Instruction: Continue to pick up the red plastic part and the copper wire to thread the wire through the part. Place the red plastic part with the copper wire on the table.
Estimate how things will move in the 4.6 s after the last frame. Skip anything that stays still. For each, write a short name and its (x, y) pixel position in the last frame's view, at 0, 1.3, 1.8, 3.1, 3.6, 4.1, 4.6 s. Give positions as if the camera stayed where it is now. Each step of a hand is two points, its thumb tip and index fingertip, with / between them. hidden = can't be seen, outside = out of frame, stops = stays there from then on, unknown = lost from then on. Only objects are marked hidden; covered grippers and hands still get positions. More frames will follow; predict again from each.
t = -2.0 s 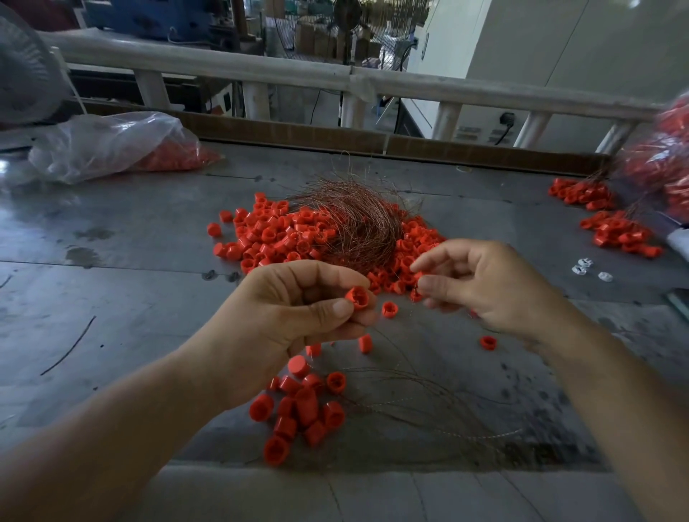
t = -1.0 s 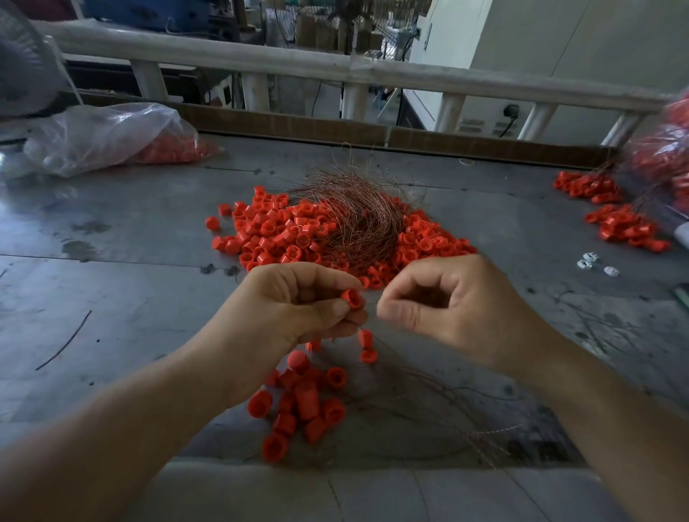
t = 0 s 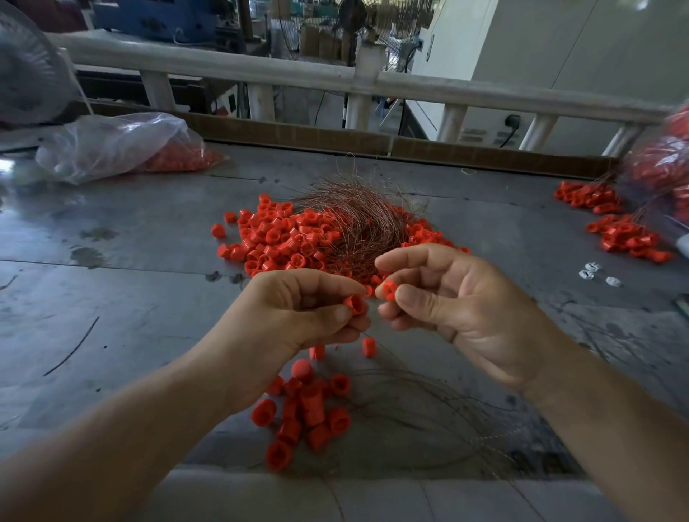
red plastic cap: (355, 305) (359, 312) (361, 319) (368, 333) (369, 332) (336, 292) (282, 340)
small red plastic insert: (390, 290) (368, 313) (368, 320) hidden hidden hidden hidden
thin copper wire: hidden hidden hidden hidden hidden (421, 338) (377, 363)
left hand: (350, 324)/(377, 301) (361, 330)/(387, 305) (360, 336)/(388, 313) (368, 342)/(378, 302) (387, 354)/(385, 280) (349, 295)/(362, 250) (286, 270)/(296, 257)
right hand: (398, 298)/(377, 271) (358, 329)/(352, 291) (355, 335)/(353, 302) (355, 354)/(334, 330) (354, 338)/(346, 339) (362, 328)/(350, 318) (360, 366)/(355, 365)

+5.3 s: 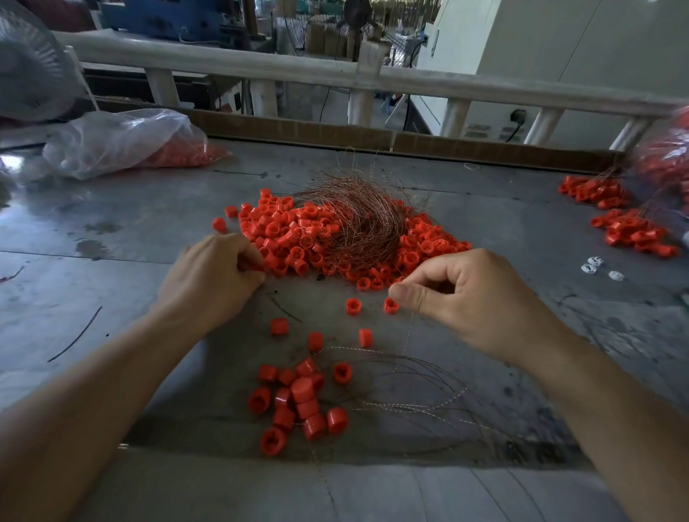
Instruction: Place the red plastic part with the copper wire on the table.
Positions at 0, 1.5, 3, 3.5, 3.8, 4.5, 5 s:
red plastic cap: (248, 263) (351, 284) (337, 284) (351, 288) (345, 282) (357, 275) (353, 274)
thin copper wire: hidden (364, 289) (372, 275) (373, 278) (368, 286) (381, 278) (387, 275)
left hand: (261, 271)/(265, 264) (348, 306)/(367, 277) (355, 317)/(361, 278) (360, 319)/(368, 281) (361, 316)/(364, 278) (354, 298)/(372, 258) (339, 299)/(367, 265)
right hand: (385, 288)/(384, 300) (352, 311)/(349, 287) (385, 272)/(382, 273) (373, 280)/(373, 283) (369, 289)/(367, 293) (380, 280)/(382, 284) (383, 282)/(375, 267)

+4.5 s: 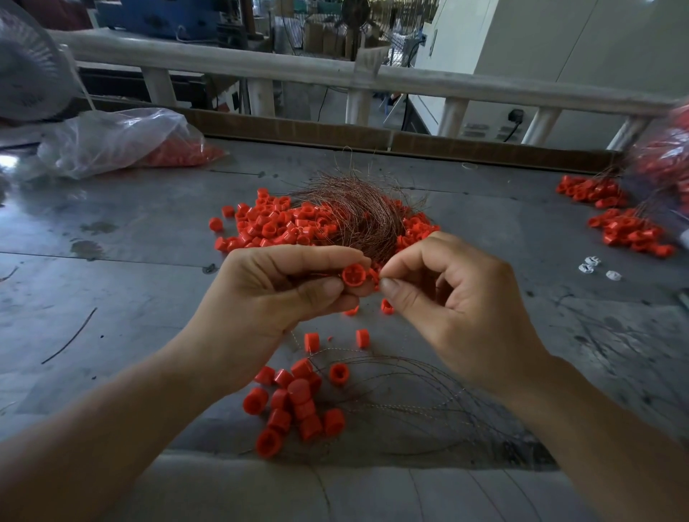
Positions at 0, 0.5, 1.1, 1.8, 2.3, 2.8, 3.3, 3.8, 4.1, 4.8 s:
red plastic cap: (354, 276) (350, 275) (346, 278) (352, 300) (351, 300) (352, 300) (348, 293) (347, 291) (347, 294) (350, 310)
small red plastic insert: hidden hidden hidden (414, 293) (407, 288) (396, 281) (373, 278) (355, 291) (352, 294) (354, 309)
thin copper wire: (379, 279) (385, 276) (429, 305) (416, 350) (417, 350) (412, 347) (405, 345) hidden hidden hidden
left hand: (351, 298)/(369, 259) (337, 299)/(364, 265) (335, 298)/(359, 274) (342, 320)/(365, 298) (344, 317)/(365, 299) (343, 320)/(369, 302) (343, 311)/(367, 292) (345, 309)/(365, 290) (348, 310)/(364, 292) (349, 327)/(367, 316)
right hand: (378, 280)/(379, 284) (380, 282)/(372, 267) (421, 256)/(422, 270) (408, 290)/(402, 280) (407, 289)/(407, 289) (376, 295)/(383, 273) (372, 288)/(361, 262) (347, 301)/(343, 277) (349, 301)/(342, 273) (348, 316)/(345, 294)

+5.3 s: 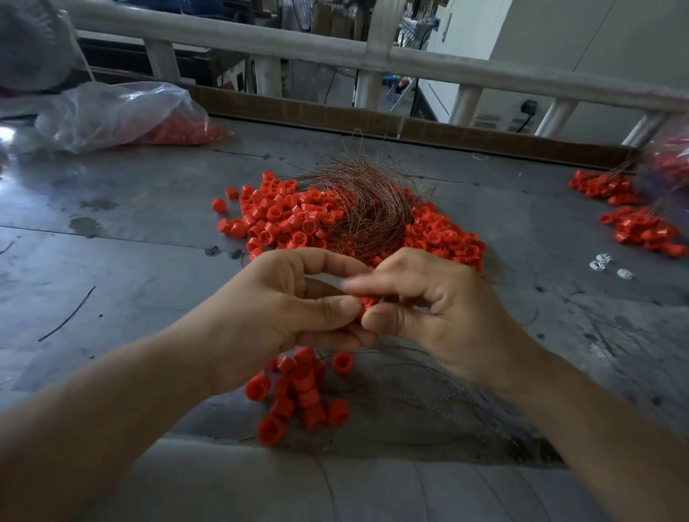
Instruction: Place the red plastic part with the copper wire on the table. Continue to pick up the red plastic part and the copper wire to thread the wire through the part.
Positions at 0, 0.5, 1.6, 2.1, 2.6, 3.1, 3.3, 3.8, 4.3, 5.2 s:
red plastic cap: (366, 305) (368, 309) (314, 281) (308, 339) (334, 330) stops
red plastic cap: hidden hidden hidden (255, 247) (271, 231) (302, 253) (304, 253) hidden hidden hidden
thin copper wire: hidden hidden (370, 308) (369, 351) (399, 360) (399, 360) (399, 360) hidden hidden hidden
thin copper wire: hidden hidden hidden hidden hidden hidden hidden (378, 252) (357, 277) (417, 254)
left hand: (355, 328)/(382, 294) (393, 330)/(391, 241) (319, 249)/(313, 217) (260, 255)/(266, 240) (276, 235)/(275, 229) (316, 267)/(312, 251) (318, 269)/(315, 251) (357, 279)/(361, 245) (358, 281)/(359, 284) (355, 250)/(351, 254)
right hand: (354, 315)/(334, 271) (351, 315)/(346, 316) (359, 309)/(363, 317) (347, 343)/(354, 346) (382, 290)/(385, 294) (375, 259)/(377, 217) (382, 251)/(382, 223) (386, 248)/(381, 234) (358, 278)/(362, 262) (444, 214)/(442, 209)

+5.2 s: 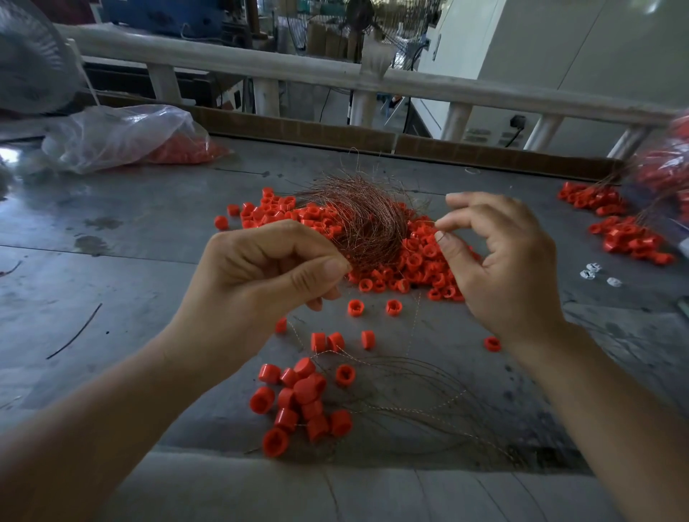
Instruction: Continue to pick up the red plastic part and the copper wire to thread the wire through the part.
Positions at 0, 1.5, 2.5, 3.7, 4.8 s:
red plastic cap: hidden (350, 280) (364, 282) (361, 283) (359, 287)
thin copper wire: (415, 269) (389, 265) (384, 282) (383, 287) (419, 312)
left hand: (358, 268)/(353, 271) (367, 311)/(363, 270) (354, 303)/(382, 265) (361, 305)/(381, 265) (348, 310)/(380, 286)
right hand: (439, 230)/(437, 225) (396, 266)/(391, 270) (385, 284)/(383, 295) (384, 289)/(380, 296) (418, 282)/(412, 275)

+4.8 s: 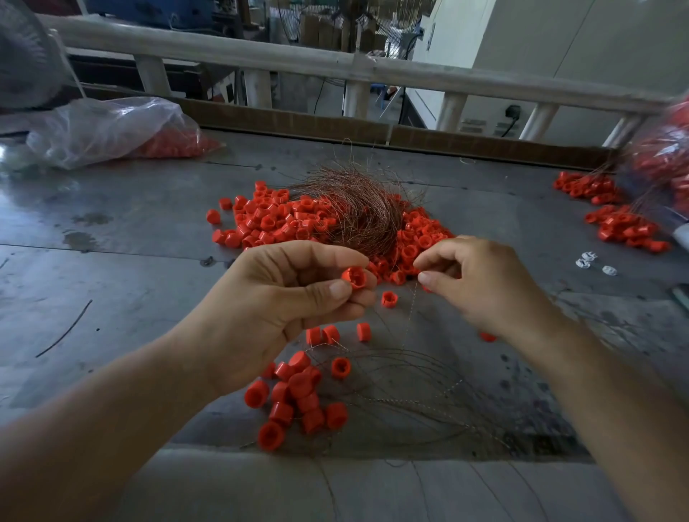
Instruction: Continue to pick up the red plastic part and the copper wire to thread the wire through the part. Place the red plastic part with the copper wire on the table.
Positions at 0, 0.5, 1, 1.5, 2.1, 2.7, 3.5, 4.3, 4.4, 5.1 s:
red plastic cap: (353, 278) (356, 279) (358, 289) (357, 291) (351, 287) (356, 293) (368, 324) (357, 296) (336, 258) hidden
small red plastic insert: hidden (430, 272) (397, 277) (379, 284) (359, 286) (363, 293) hidden hidden hidden hidden
thin copper wire: (415, 301) (416, 316) (412, 348) (410, 350) hidden hidden hidden hidden (369, 302) (377, 334)
left hand: (342, 302)/(374, 276) (345, 301)/(378, 276) (351, 309)/(379, 278) (351, 312)/(372, 291) (353, 309)/(368, 275) (357, 310)/(382, 278) (371, 332)/(384, 296) (364, 294)/(381, 255) (331, 264)/(363, 231) (310, 343)/(322, 319)
right hand: (414, 273)/(408, 266) (421, 269)/(424, 266) (386, 301)/(391, 270) (378, 286)/(361, 265) (352, 295)/(353, 256) (357, 305)/(352, 273) (351, 340)/(332, 315) (371, 309)/(343, 282) (367, 314)/(340, 297) (363, 339)/(377, 341)

